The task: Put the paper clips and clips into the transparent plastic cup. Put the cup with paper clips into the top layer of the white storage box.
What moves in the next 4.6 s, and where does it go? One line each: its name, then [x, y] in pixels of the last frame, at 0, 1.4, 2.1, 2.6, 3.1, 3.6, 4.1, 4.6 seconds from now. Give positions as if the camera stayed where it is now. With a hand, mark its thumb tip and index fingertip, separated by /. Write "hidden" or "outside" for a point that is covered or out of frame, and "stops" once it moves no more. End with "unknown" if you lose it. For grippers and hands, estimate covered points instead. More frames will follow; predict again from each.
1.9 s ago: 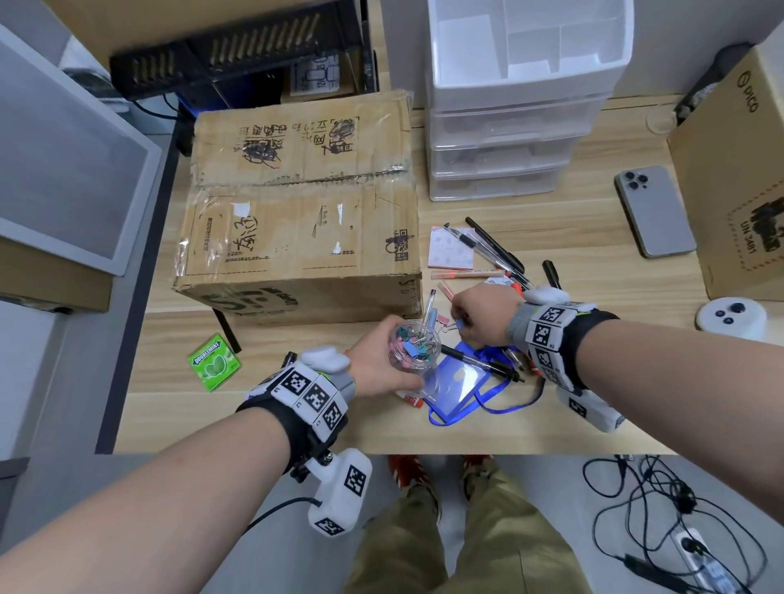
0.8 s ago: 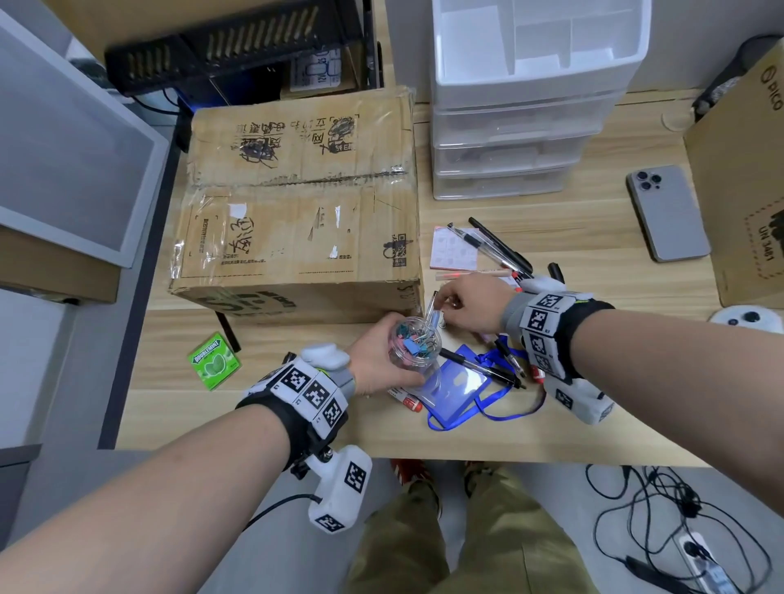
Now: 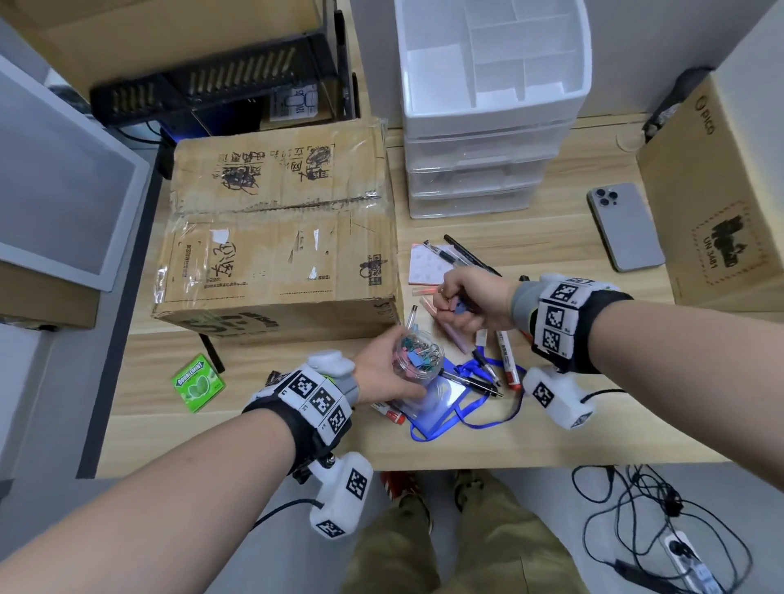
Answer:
transparent plastic cup of clips: [418, 358] [463, 308] [454, 308] [448, 316] [460, 323] [523, 228] [451, 11] [427, 53]
left hand: [426, 394]/[419, 345] [500, 337]/[466, 294] [474, 341]/[455, 298] [472, 353]/[458, 314] [472, 358]/[463, 334] [551, 258]/[542, 235] [496, 99]/[438, 58] [433, 121]/[412, 85]
right hand: [449, 301]/[449, 305] [486, 293]/[478, 327] [466, 285]/[466, 280] [446, 324]/[441, 292] [451, 323]/[454, 302] [499, 194]/[526, 204] [437, 19]/outside [420, 44]/[442, 19]

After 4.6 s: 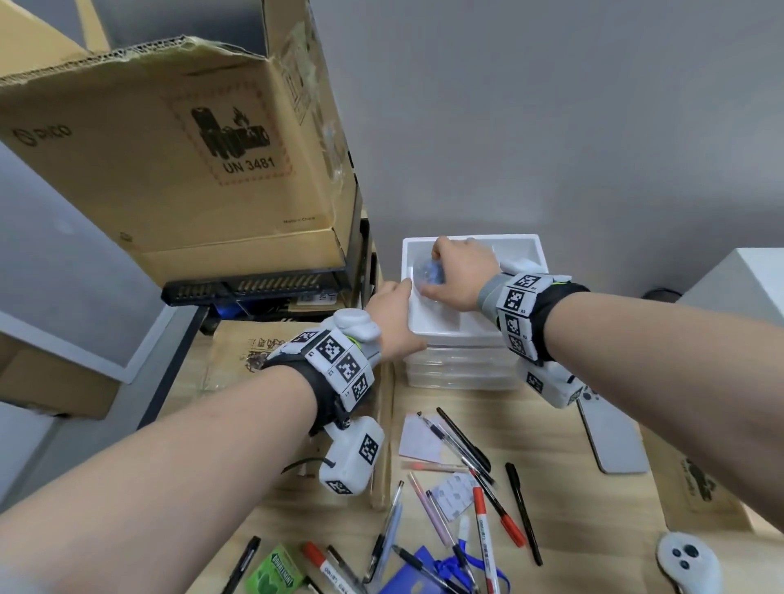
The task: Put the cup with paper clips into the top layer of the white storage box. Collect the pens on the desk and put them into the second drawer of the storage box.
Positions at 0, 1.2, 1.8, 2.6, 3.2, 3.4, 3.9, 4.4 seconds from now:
bunch of black and red pens: [496, 506] [496, 506] [500, 499] [497, 492] [494, 486] [486, 474] [442, 504] [433, 503]
black and clear pen: [423, 568] [423, 568] [423, 568] [460, 590] [462, 556] [441, 542] [406, 536] [413, 539]
left hand: [424, 343]/[411, 309] [473, 468]/[471, 459] [406, 518]/[400, 493] [447, 588]/[446, 569] [443, 565]/[437, 553] [417, 559]/[416, 542] [370, 543]/[370, 530] [389, 547]/[379, 556]
right hand: [420, 280]/[440, 261] [530, 467]/[530, 464] [508, 488]/[512, 489] [510, 515]/[505, 519] [485, 502]/[494, 510] [480, 494]/[480, 494] [438, 538]/[459, 532] [447, 537]/[460, 533]

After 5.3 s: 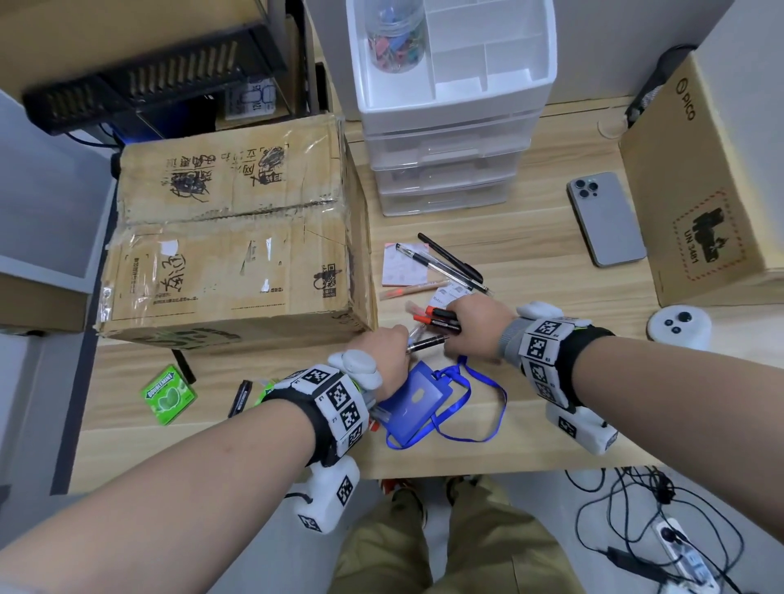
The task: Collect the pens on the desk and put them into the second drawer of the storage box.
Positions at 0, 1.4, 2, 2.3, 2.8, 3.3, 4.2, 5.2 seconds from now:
bunch of black and red pens: [440, 320] [444, 251] [468, 266] [481, 275] [501, 290] [495, 256] [470, 242] [485, 186]
black and clear pen: [424, 344] [429, 289] [443, 297] [443, 303] [454, 264] [425, 213] [425, 196] hidden
left hand: [397, 350]/[394, 345] [404, 308]/[405, 300] [438, 303]/[416, 299] [439, 313]/[419, 308] [454, 280]/[442, 289] [434, 229]/[438, 232] [452, 190]/[456, 217] [386, 106]/[355, 92]
right hand: [449, 345]/[457, 334] [452, 273]/[463, 263] [471, 291]/[487, 284] [480, 292]/[493, 292] [474, 291]/[479, 298] [464, 253]/[466, 259] [435, 242]/[429, 246] [452, 183]/[464, 183]

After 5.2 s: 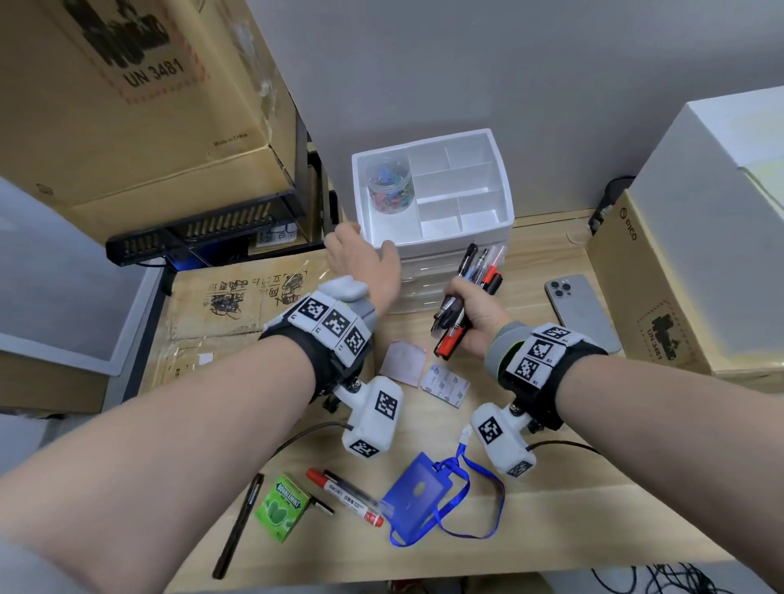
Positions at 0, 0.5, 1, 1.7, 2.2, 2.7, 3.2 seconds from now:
bunch of black and red pens: [467, 300] [453, 287] [460, 305] [511, 329] [472, 208] [416, 271] [422, 278]
translucent plastic drawer: [435, 263] [435, 268] [446, 275] [448, 286] [433, 291] stops
left hand: [383, 244]/[359, 233] [382, 260]/[369, 246] [392, 264]/[371, 248] [392, 273]/[368, 245] [380, 268]/[367, 244] [354, 261]/[361, 256] [361, 258]/[366, 250]
right hand: [440, 298]/[449, 297] [437, 277]/[439, 275] [439, 295]/[446, 294] [485, 329]/[497, 328] [439, 220]/[449, 215] [425, 294]/[423, 287] [428, 296]/[416, 276]

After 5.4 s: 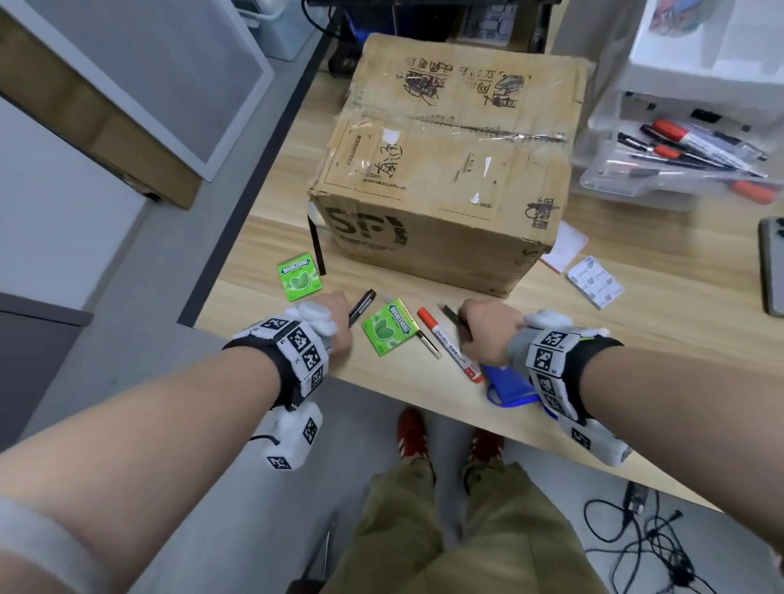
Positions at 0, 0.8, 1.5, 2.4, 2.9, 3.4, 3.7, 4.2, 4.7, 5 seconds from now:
translucent plastic drawer: [680, 165] [680, 165] [680, 165] [680, 165] [680, 165] [680, 165] [680, 165] [766, 126] outside outside
black marker pen: [359, 309] [344, 281] [351, 283] [537, 307] hidden hidden hidden hidden hidden hidden
red-capped white marker with thin pens: [450, 344] [428, 314] [434, 317] [539, 319] [750, 201] [718, 81] [683, 109] [751, 122] hidden hidden
left hand: [341, 329]/[336, 322] [336, 304]/[332, 303] [363, 302]/[348, 313] [502, 353]/[527, 362] [708, 277]/[701, 285] [676, 38]/[673, 2] [648, 72]/[646, 31] [664, 55]/[654, 26] [646, 22]/[656, 21] [645, 16]/[651, 21]
right hand: [466, 333]/[471, 327] [426, 323]/[435, 317] [419, 322]/[422, 315] [524, 345]/[540, 336] [712, 224]/[733, 224] [713, 103]/[720, 89] [686, 127]/[693, 113] [690, 169]/[701, 169] [662, 185]/[654, 159] [660, 170]/[653, 144]

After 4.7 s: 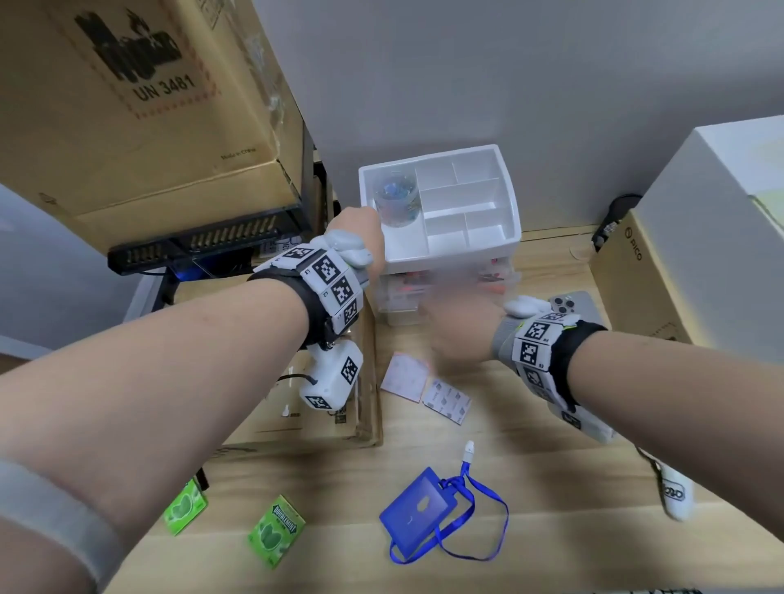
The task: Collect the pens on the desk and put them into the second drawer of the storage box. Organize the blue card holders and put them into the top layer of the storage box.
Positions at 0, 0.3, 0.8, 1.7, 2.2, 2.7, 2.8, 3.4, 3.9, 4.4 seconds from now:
translucent plastic drawer: [446, 284] [440, 269] [429, 300] stops
blue card holder with lanyard: [418, 512] [418, 512] [418, 512] [422, 482] [417, 314] [425, 197] [425, 174] [351, 121] [317, 117] [377, 185]
left hand: [368, 237]/[367, 244] [366, 234]/[367, 241] [382, 258]/[377, 241] [429, 374]/[421, 352] [429, 314]/[408, 314] [419, 193]/[425, 192] [418, 166]/[425, 167] [334, 98]/[318, 100] [278, 86]/[281, 106] [358, 146]/[356, 169]
right hand: [435, 336]/[425, 313] [433, 320]/[424, 298] [448, 415]/[439, 392] [458, 506]/[436, 459] [459, 335]/[430, 269] [487, 162]/[427, 157] [455, 163]/[405, 154] [377, 202]/[374, 214] [324, 194]/[316, 208] [451, 71]/[450, 53]

